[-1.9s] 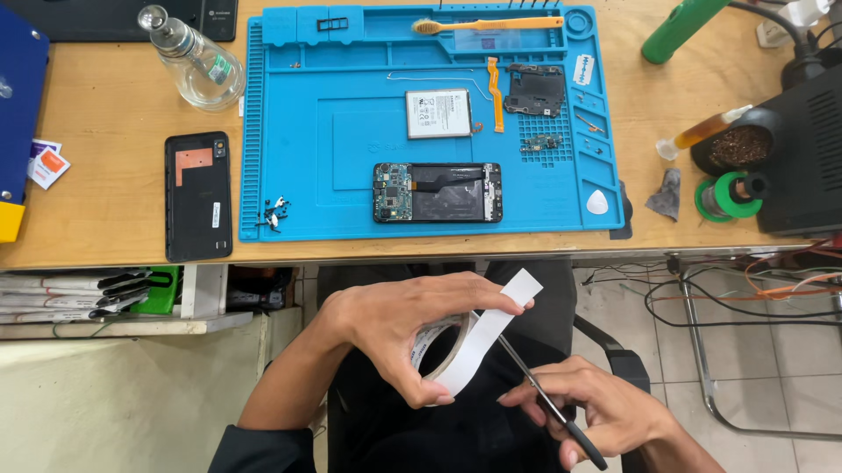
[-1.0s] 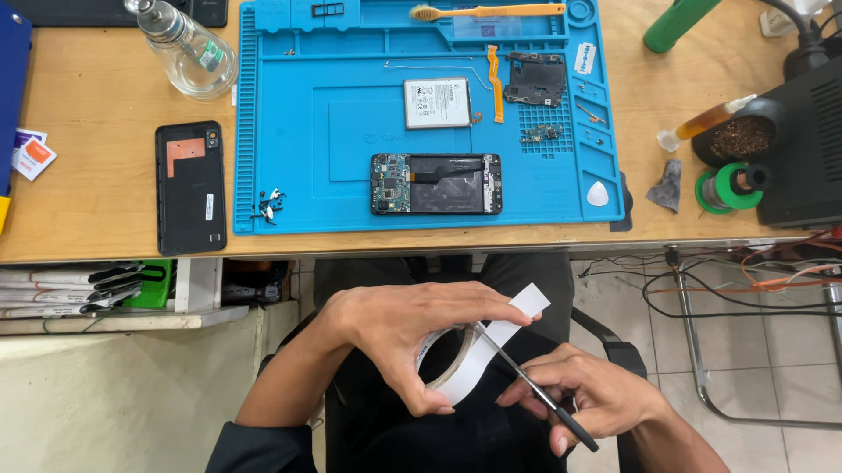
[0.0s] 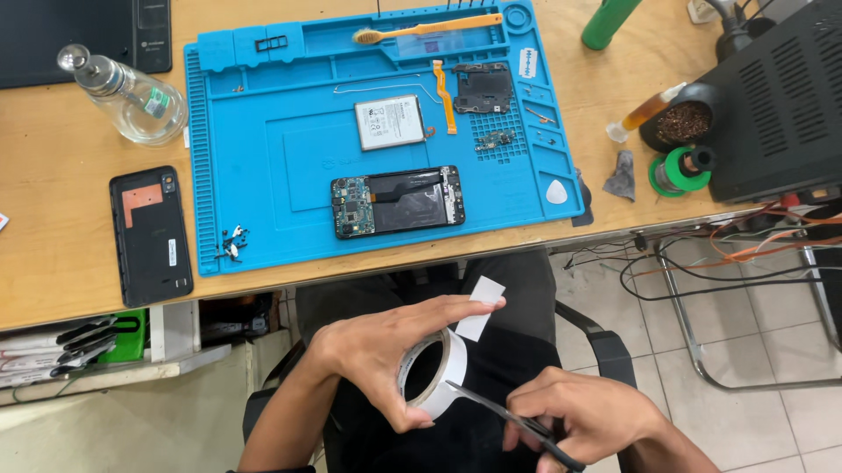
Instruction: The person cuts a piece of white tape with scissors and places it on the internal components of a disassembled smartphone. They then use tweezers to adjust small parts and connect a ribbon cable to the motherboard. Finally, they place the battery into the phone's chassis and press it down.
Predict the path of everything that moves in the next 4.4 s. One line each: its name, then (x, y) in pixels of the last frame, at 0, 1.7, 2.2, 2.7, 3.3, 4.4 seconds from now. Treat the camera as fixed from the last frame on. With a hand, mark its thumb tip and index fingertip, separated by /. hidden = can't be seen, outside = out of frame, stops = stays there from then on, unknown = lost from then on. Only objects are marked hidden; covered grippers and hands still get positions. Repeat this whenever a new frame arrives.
roll of white tape: (433, 372) hidden hidden outside (683, 24) (665, 44)
black-handled scissors: (516, 420) hidden hidden outside outside outside
white tape strip: (480, 307) (381, 286) (386, 298) (396, 308) (407, 320) (408, 319)
left hand: (422, 421)/(491, 308) (385, 296)/(367, 270) (384, 297)/(387, 290) (391, 306)/(396, 305) (405, 319)/(408, 316) (408, 319)/(412, 315)

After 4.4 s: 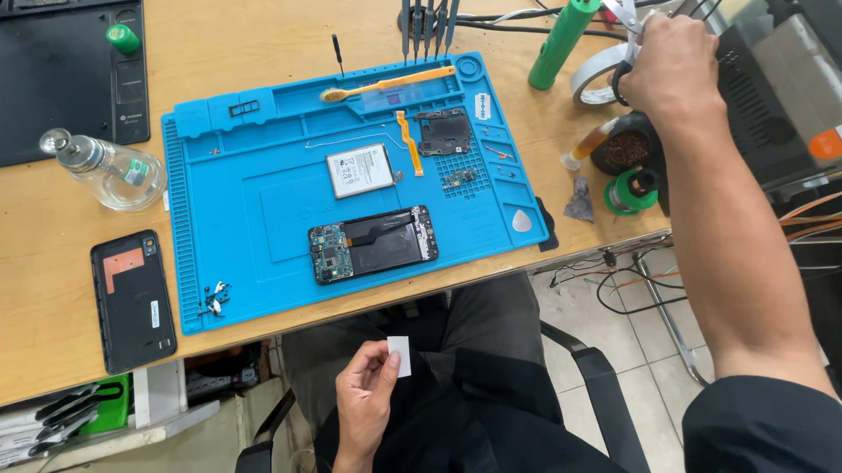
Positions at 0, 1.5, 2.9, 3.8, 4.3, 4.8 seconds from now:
black-handled scissors: (633, 39) (456, 375) (458, 368) (454, 361) (453, 365) (452, 367)
white tape strip: (399, 356) (418, 296) (429, 302) (428, 302) (425, 310) (424, 315)
left hand: (398, 356)/(402, 351) (414, 306)/(413, 304) (424, 312)/(424, 309) (424, 312)/(424, 309) (418, 303)/(418, 297) (419, 296)/(423, 298)
right hand: (636, 75)/(647, 44) (435, 408)/(427, 369) (434, 396)/(433, 371) (432, 396)/(440, 380) (432, 404)/(434, 381) (433, 414)/(433, 381)

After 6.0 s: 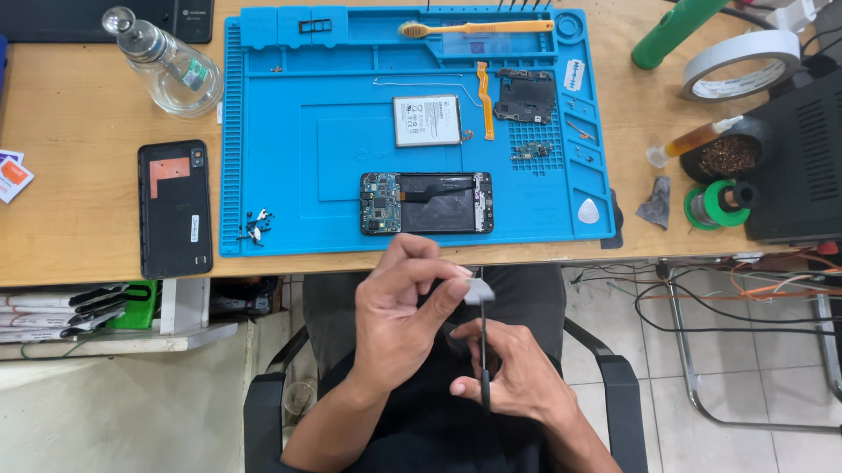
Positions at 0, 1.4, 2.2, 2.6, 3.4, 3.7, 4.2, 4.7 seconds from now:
black-handled scissors: (483, 348) (493, 371) (496, 365) (495, 363) (498, 356) (492, 357) (480, 352) (489, 373)
white tape strip: (476, 290) (477, 282) (481, 285) (483, 283) (458, 297) (413, 272) (409, 237) (421, 250)
white tape strip: hidden hidden hidden hidden (510, 285) (488, 290) (454, 311) (455, 316)
left hand: (463, 281)/(465, 272) (475, 307)/(477, 294) (480, 312)/(484, 296) (481, 310)/(483, 295) (458, 317)/(428, 309) (411, 289)/(398, 276) (441, 296)/(440, 258) (450, 301)/(449, 265)
right hand: (451, 388)/(454, 343) (463, 416)/(461, 381) (463, 408)/(465, 382) (462, 406)/(466, 384) (467, 402)/(464, 378) (467, 405)/(472, 377) (464, 417)/(477, 373) (453, 427)/(488, 346)

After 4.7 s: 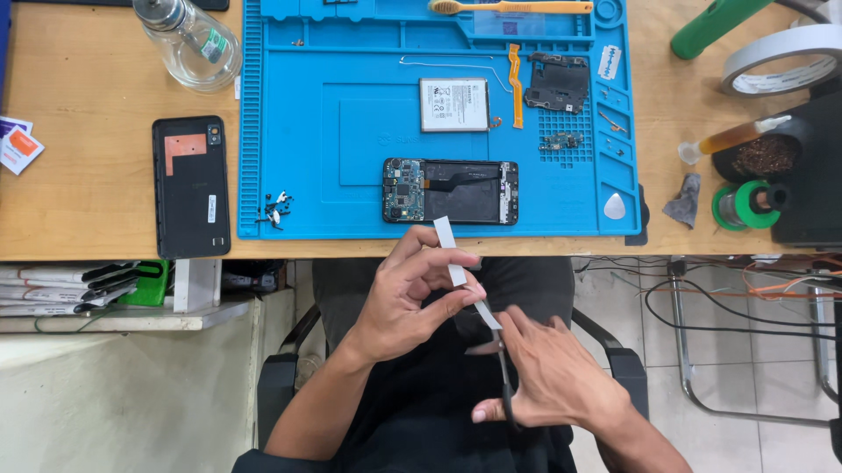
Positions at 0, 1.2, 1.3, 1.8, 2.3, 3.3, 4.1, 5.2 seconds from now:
black-handled scissors: (503, 361) (546, 231) (544, 230) (537, 227) (533, 229) (483, 223) (555, 206) (538, 210)
white tape strip: (447, 240) (462, 175) (460, 175) (460, 175) (446, 173) (371, 169) (459, 176) (473, 170)
white tape strip: (484, 311) (473, 207) (471, 206) (466, 205) (461, 206) (452, 206) stops
left hand: (476, 294)/(476, 258) (448, 207)/(468, 200) (448, 207)/(468, 200) (449, 207)/(464, 201) (443, 212)/(455, 197) (403, 203)/(407, 178) (433, 176)/(448, 180) (450, 175)/(465, 176)
right hand: (466, 413)/(501, 334) (521, 260)/(499, 225) (518, 258)/(498, 225) (509, 255)/(492, 223) (506, 255)/(491, 226) (458, 253)/(440, 226) (569, 222)/(510, 182) (534, 233)/(492, 197)

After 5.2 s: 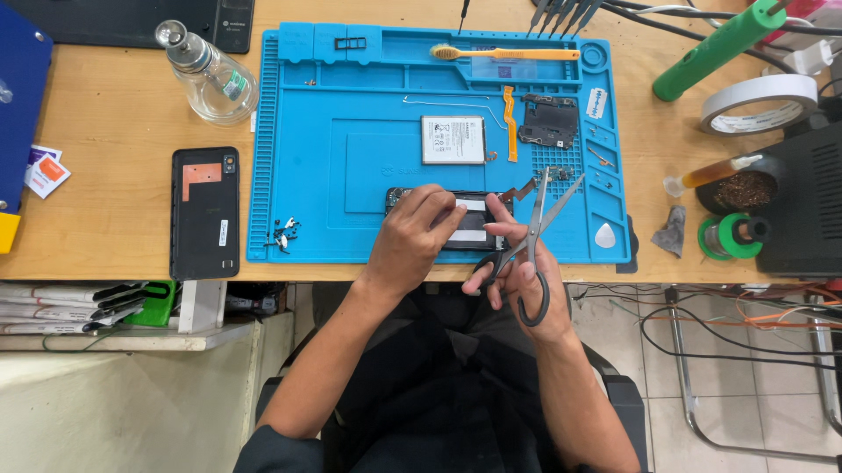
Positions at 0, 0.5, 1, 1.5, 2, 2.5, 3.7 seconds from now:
black-handled scissors: (531, 242) (527, 243) (519, 244) (511, 242) (496, 241) (469, 244) (536, 283)
white tape strip: (471, 205) (470, 205) (452, 205) stops
left hand: (450, 208)/(464, 209) (451, 209)/(465, 210) (451, 209)/(459, 213) (432, 214)/(444, 203) (426, 219)/(440, 203) (405, 213)/(434, 192) (405, 211)/(428, 181)
right hand: (527, 264)/(488, 229) (524, 266)/(486, 233) (510, 265)/(480, 234) (496, 255)/(471, 236) (478, 253)/(457, 237) (445, 262)/(430, 245) (486, 326)/(515, 240)

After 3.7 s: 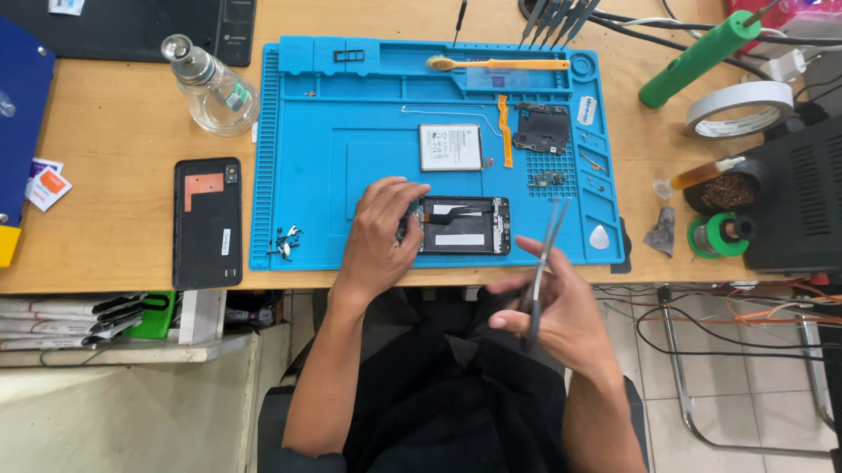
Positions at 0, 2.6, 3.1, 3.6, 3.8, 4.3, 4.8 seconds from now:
left hand: (407, 216)/(429, 186) (385, 232)/(374, 215) (394, 235)/(384, 219) (420, 247)/(396, 212) (428, 254)/(386, 197) (420, 258)/(379, 203) (455, 267)/(444, 237)

